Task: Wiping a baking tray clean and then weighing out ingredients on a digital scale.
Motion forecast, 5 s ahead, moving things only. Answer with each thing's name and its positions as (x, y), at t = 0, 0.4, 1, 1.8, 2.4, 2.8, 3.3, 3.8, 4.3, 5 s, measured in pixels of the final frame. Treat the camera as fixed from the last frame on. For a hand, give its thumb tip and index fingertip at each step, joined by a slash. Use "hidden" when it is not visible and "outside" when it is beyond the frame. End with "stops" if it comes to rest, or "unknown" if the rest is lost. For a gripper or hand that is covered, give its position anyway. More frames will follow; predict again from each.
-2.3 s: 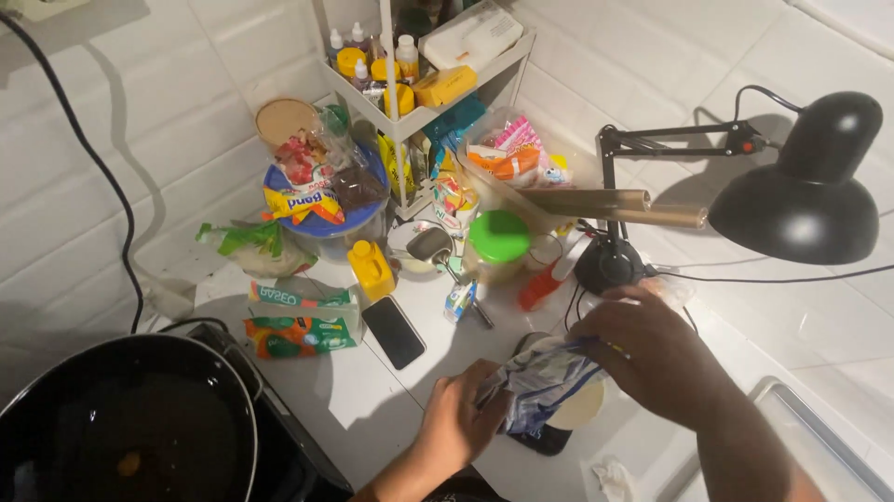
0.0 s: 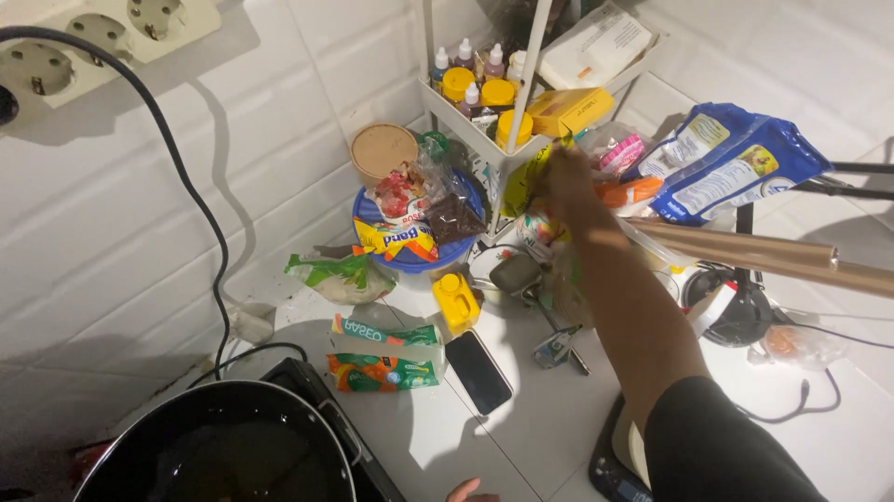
yellow and white sugar pouch: (531, 181) (559, 201) outside outside outside outside outside outside outside outside
metal spoon: hidden hidden hidden hidden outside outside (769, 489) (744, 484) (734, 496) outside
right hand: (548, 183)/(556, 152) (604, 184)/(589, 195) outside outside outside outside (842, 496)/outside (803, 481)/(797, 499) (777, 486)/outside outside

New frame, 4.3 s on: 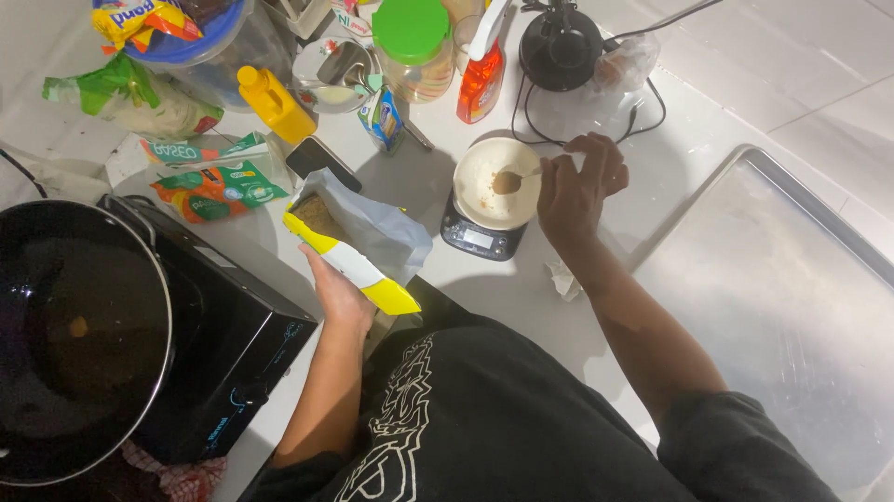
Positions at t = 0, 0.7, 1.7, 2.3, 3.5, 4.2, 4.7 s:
yellow and white sugar pouch: (356, 241) (357, 246) (395, 274) (397, 273) (389, 241) (377, 243) (405, 244)
metal spoon: (520, 179) (526, 176) (438, 301) (419, 282) (524, 214) (524, 188) (457, 257)
left hand: (301, 239)/(332, 243) (297, 235)/(327, 233) (323, 235)/(337, 221) (328, 227)/(335, 206) (323, 225)/(327, 203) (296, 227)/(321, 219) (327, 220)/(355, 212)
right hand: (550, 156)/(551, 178) (566, 195)/(566, 204) (484, 340)/(483, 322) (441, 285)/(446, 309) (606, 175)/(590, 210) (550, 206)/(561, 217) (488, 296)/(506, 286)

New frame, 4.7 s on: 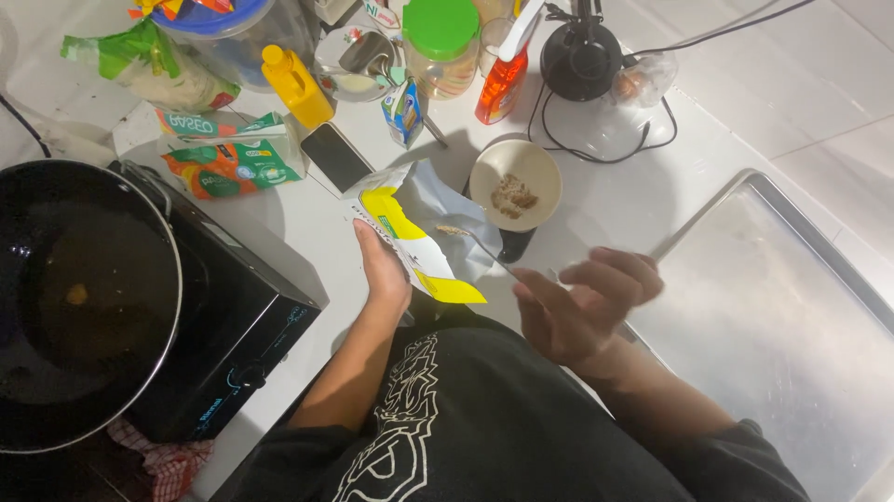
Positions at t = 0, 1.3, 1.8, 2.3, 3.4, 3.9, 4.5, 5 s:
yellow and white sugar pouch: (422, 234) (405, 224) (397, 215) (412, 211) outside outside outside outside
metal spoon: (482, 248) (544, 216) (540, 199) (531, 218) hidden hidden hidden hidden
yellow Blue Band margarine sachet: (179, 7) (179, 7) (179, 7) (179, 7) (179, 7) (179, 7) (179, 7) outside
left hand: (351, 203)/(373, 199) (343, 196)/(342, 187) (332, 186)/(341, 179) (349, 192)/(360, 182) (338, 212)/(381, 194) (300, 238)/(356, 222) (305, 243)/(357, 230) (293, 251)/(349, 235)
right hand: (512, 288)/(527, 281) (625, 187)/(606, 215) (552, 211)/(560, 223) (607, 268)/(594, 255) outside outside outside outside

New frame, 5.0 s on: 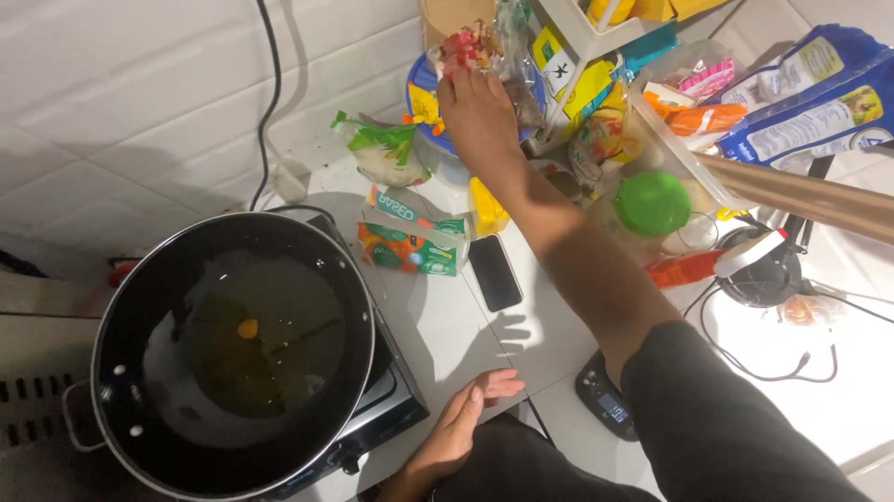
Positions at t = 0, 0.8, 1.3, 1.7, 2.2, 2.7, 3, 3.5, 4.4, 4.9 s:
yellow Blue Band margarine sachet: (426, 109) (761, 440) (829, 493) outside (732, 409) (712, 386) (713, 387) (719, 397) (719, 401) (722, 393)
left hand: (475, 387)/(515, 376) (574, 380)/(602, 367) outside/(791, 500) (757, 486)/(759, 479) (589, 360)/(592, 351) (523, 385)/(534, 374) (518, 383)/(529, 372) (526, 384)/(539, 374) stops
right hand: (462, 105)/(449, 83) (728, 444)/(725, 406) outside/(855, 479) (786, 484)/(799, 473) (755, 428)/(765, 424) (759, 405)/(756, 406) (777, 416)/(760, 408) (781, 428)/(770, 423) (772, 428)/(762, 425) (769, 427)/(750, 394)

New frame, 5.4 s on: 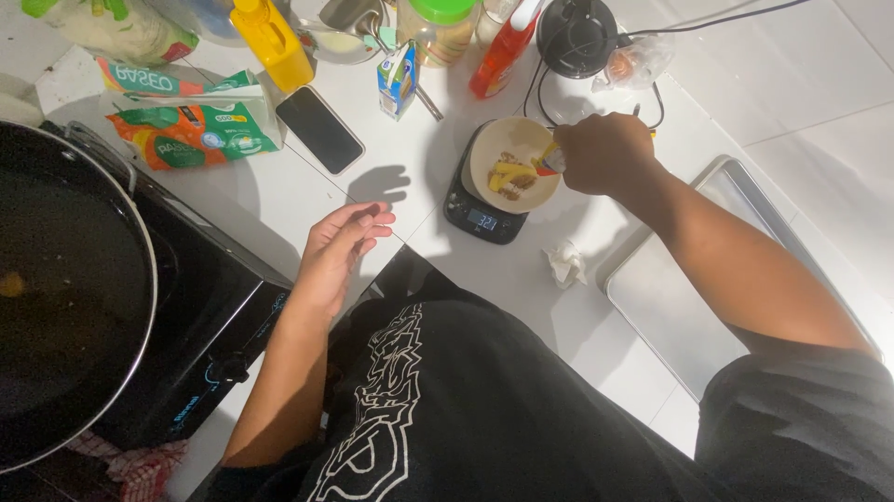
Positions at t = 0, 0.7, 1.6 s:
yellow Blue Band margarine sachet: (553, 159) (607, 110) (311, 79)
left hand: (369, 217)/(383, 205) (375, 220)/(386, 208) (339, 100)/(314, 99)
right hand: (591, 155)/(588, 160) (585, 124)/(603, 122) (523, 208)/(550, 207)

